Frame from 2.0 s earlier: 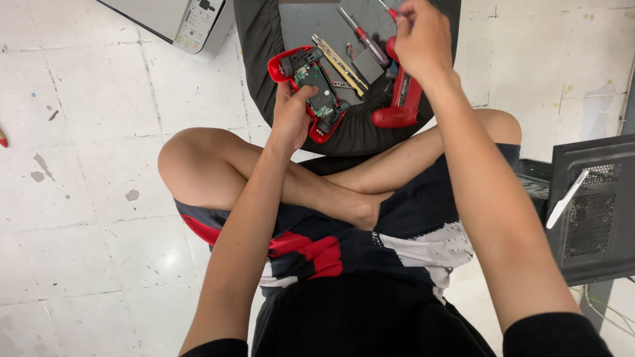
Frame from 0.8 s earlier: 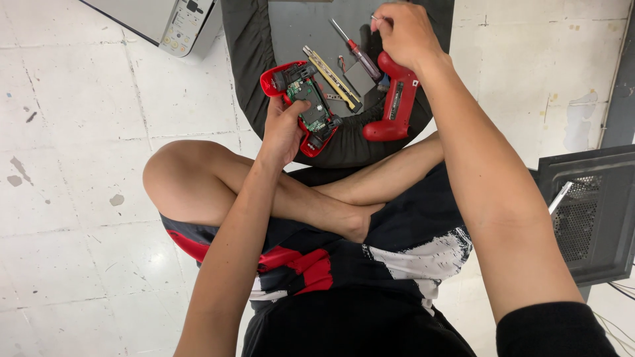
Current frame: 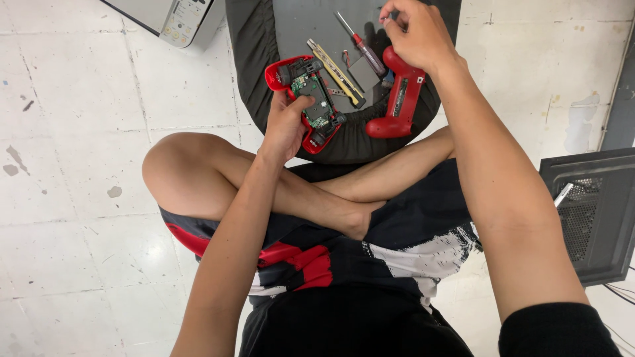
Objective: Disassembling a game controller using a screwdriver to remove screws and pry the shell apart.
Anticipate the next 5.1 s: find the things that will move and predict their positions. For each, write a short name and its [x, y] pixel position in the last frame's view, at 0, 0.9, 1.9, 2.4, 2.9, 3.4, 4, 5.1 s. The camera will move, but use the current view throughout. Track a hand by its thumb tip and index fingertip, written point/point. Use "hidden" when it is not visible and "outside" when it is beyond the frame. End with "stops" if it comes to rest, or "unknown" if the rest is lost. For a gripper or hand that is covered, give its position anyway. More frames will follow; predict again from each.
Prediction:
small screwdriver with red and purple handle: [390, 17] [380, 59] hidden hidden hidden hidden hidden [376, 137]
right hand: [393, 21]/[384, 23] [366, 46]/[360, 55] [322, 119]/[325, 113] [322, 117]/[318, 118] [322, 115]/[320, 114] [322, 112]/[318, 113] [326, 115]/[319, 117] [349, 117]/[346, 107]

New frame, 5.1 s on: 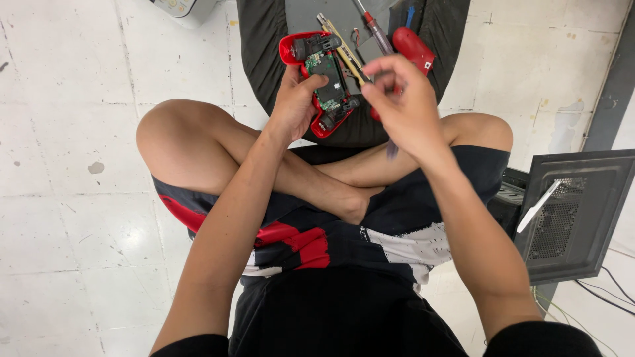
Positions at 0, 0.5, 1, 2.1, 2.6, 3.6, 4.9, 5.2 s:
small screwdriver with red and purple handle: [389, 114] [336, 244] [364, 117] [356, 113] [350, 109] hidden hidden hidden
right hand: [363, 91]/[360, 81] [335, 257]/[322, 251] [376, 132]/[365, 115] [366, 125]/[355, 108] [361, 121]/[351, 105] [361, 109]/[353, 100] [372, 114]/[346, 92] [343, 111]/[352, 99]

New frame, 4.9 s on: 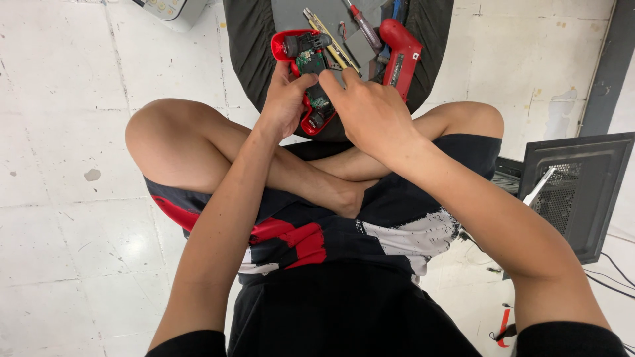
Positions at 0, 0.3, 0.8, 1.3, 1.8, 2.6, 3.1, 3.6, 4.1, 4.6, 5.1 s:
right hand: [362, 104]/[335, 83] [332, 102]/[340, 90] [359, 102]/[340, 81] [339, 94]/[350, 84] [349, 100]/[344, 80] [349, 100]/[350, 82] [337, 98]/[352, 90] [337, 98]/[349, 83] [352, 105]/[349, 87] [357, 101]/[352, 99] [358, 102]/[348, 98]

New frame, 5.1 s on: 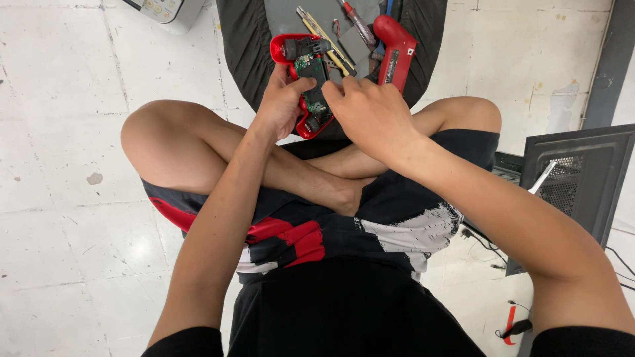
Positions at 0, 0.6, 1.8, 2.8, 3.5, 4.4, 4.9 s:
opened red game controller with exposed circuit board: [311, 82] [308, 82] [314, 82] [325, 91] [325, 92] [316, 86] [317, 88]
small screwdriver with red and purple handle: hidden hidden [389, 96] [377, 112] [363, 95] [428, 67] [409, 69]
left hand: [315, 81]/[308, 57] [314, 81]/[307, 57] [317, 83]/[316, 58] [336, 90]/[338, 67] [335, 89]/[333, 67] [322, 93]/[322, 65] [324, 93]/[321, 67]
right hand: [351, 98]/[341, 94] [352, 104]/[335, 91] [394, 105]/[397, 105] [354, 120]/[368, 117] [340, 111]/[350, 103] [401, 79]/[412, 76] [378, 78]/[414, 68]

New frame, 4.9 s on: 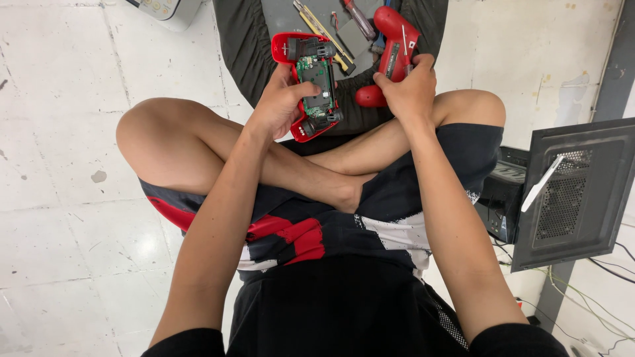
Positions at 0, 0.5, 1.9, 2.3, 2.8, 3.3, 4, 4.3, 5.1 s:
opened red game controller with exposed circuit board: [314, 84] [318, 88] [324, 91] [325, 90] [325, 91] [326, 92] [326, 92] [322, 91] [326, 95]
small screwdriver with red and purple handle: [409, 63] [372, 84] [372, 85] [372, 88] [364, 88] [362, 90] [364, 90] stops
left hand: [320, 90]/[318, 62] [326, 94]/[323, 63] [328, 95]/[328, 68] [325, 104]/[328, 68] [323, 106]/[329, 68] [329, 103]/[335, 58] [330, 101]/[332, 71] [324, 98]/[325, 73] [335, 97]/[338, 72]
right hand: [377, 73]/[414, 62] [343, 82]/[357, 75] [336, 95]/[348, 84] [335, 100]/[348, 87] [331, 102]/[344, 93] [333, 100]/[340, 94] [333, 100]/[342, 96] [328, 103]/[339, 92] [334, 103]/[341, 96]

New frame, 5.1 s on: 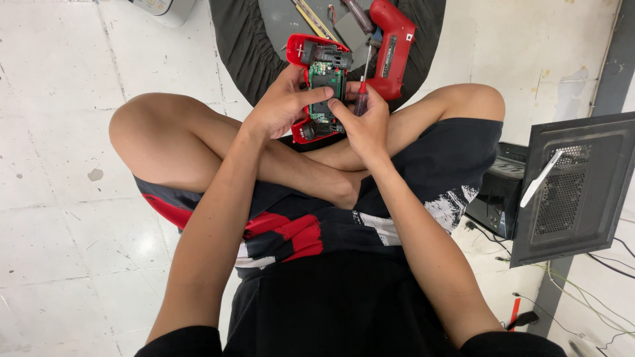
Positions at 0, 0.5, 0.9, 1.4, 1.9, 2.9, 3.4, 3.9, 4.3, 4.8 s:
opened red game controller with exposed circuit board: [323, 89] [328, 93] [328, 93] [328, 90] [315, 77] stops
small screwdriver with red and purple handle: [363, 88] [365, 90] [365, 89] [367, 87] [406, 73] [388, 95] [422, 64] [406, 64] [410, 62] [419, 58]
left hand: [332, 91]/[335, 66] [336, 85]/[337, 70] [336, 85]/[336, 64] [333, 95]/[328, 65] [320, 82]/[311, 52] [327, 79]/[312, 47] [320, 80]/[314, 59] [322, 82]/[316, 62] stops
right hand: [332, 98]/[339, 91] [336, 102]/[340, 93] [337, 102]/[340, 92] [333, 98]/[342, 86] [386, 78]/[382, 73] [372, 104]/[370, 98] [389, 72]/[418, 58] [380, 70]/[408, 61] [383, 68]/[409, 63] [391, 67]/[415, 60]

